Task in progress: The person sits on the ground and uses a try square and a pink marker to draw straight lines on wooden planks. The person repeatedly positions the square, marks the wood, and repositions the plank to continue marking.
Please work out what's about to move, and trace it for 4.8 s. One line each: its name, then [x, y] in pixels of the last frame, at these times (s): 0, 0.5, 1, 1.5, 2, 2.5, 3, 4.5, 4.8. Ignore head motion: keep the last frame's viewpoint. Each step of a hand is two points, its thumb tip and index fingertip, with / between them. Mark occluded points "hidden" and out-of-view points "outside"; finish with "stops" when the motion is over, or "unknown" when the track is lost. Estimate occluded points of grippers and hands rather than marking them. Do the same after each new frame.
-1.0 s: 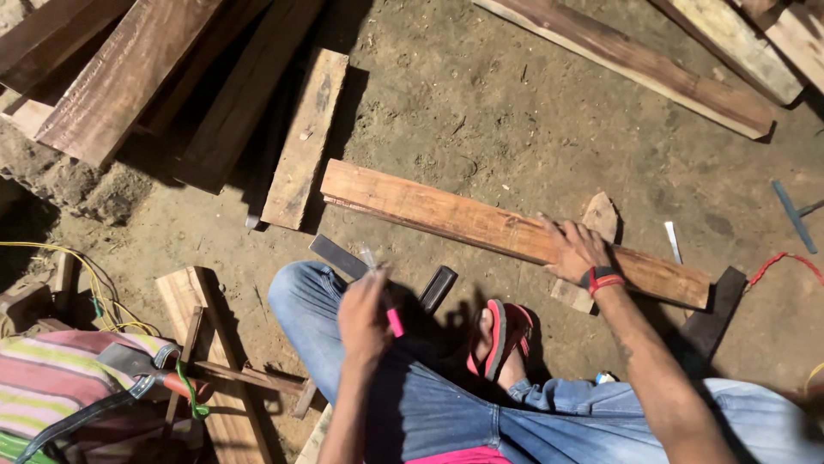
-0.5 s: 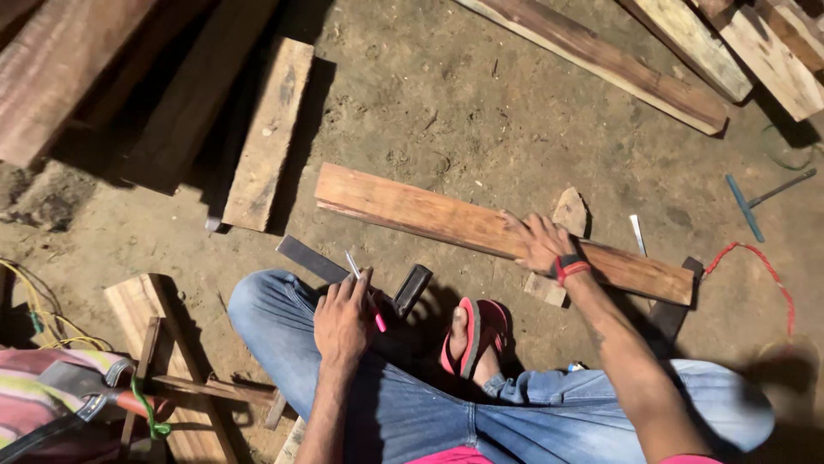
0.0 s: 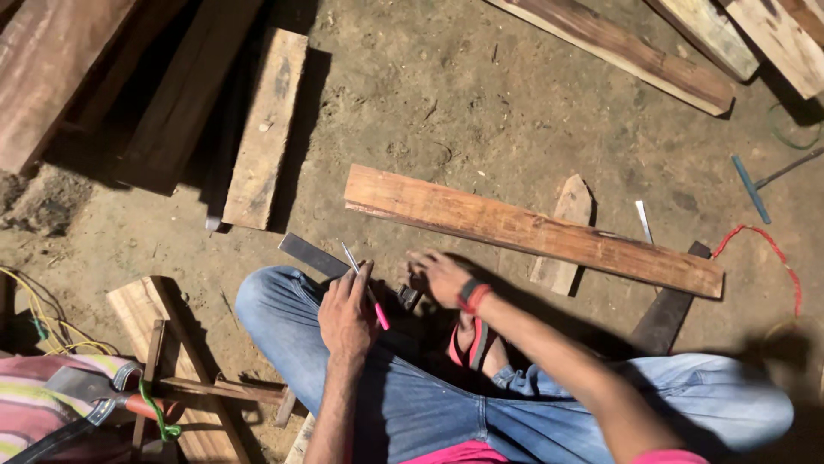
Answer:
pink marker pen: [371, 296] [346, 306] [348, 299] [353, 299] [354, 299] [341, 277] [375, 191] [342, 233] [324, 248]
dark metal try square: [327, 263] [347, 230] [391, 173] [386, 165] [387, 164] [388, 165] [393, 154] [403, 170] [347, 160]
left hand: [377, 300]/[368, 262] [357, 287]/[334, 266] [360, 284]/[335, 261] [365, 285]/[340, 261] [366, 287]/[342, 261] [354, 249]/[355, 232] [386, 187]/[390, 177] [365, 217]/[362, 207] [352, 224]/[337, 224]
right hand: [419, 286]/[402, 275] [434, 268]/[413, 252] [414, 239]/[410, 209] [408, 240]/[404, 210] [410, 242]/[405, 211] [415, 237]/[405, 210] [418, 238]/[412, 218] [411, 247]/[402, 222] [381, 264]/[369, 234]

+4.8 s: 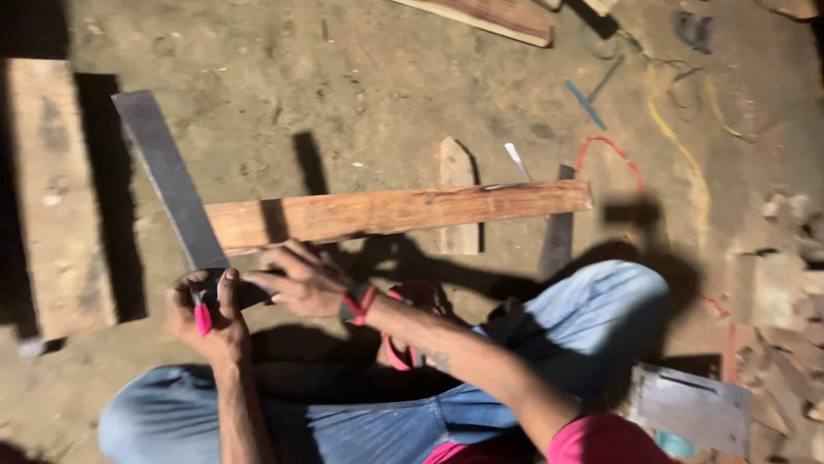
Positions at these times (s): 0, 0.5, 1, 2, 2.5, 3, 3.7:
pink marker pen: [201, 313] [156, 340] [149, 344] [149, 342] [299, 304] [297, 297] [210, 348]
dark metal try square: [184, 206] [100, 245] [78, 259] [78, 253] [276, 216] [353, 191] [320, 192]
reddish-brown wooden plank: [406, 210] [416, 207] [531, 89] [455, 200] [452, 210] stops
left hand: [227, 272]/[207, 279] [155, 305]/[144, 309] [146, 303]/[138, 308] [149, 307]/[138, 307] [303, 274]/[298, 269] [303, 271]/[287, 259] [217, 318]/[197, 311]
right hand: [280, 299]/[252, 274] [432, 233]/[414, 181] [517, 97]/[526, 35] [479, 193]/[472, 195] [371, 292]/[358, 255] [387, 264]/[378, 237] [350, 258]/[340, 231]

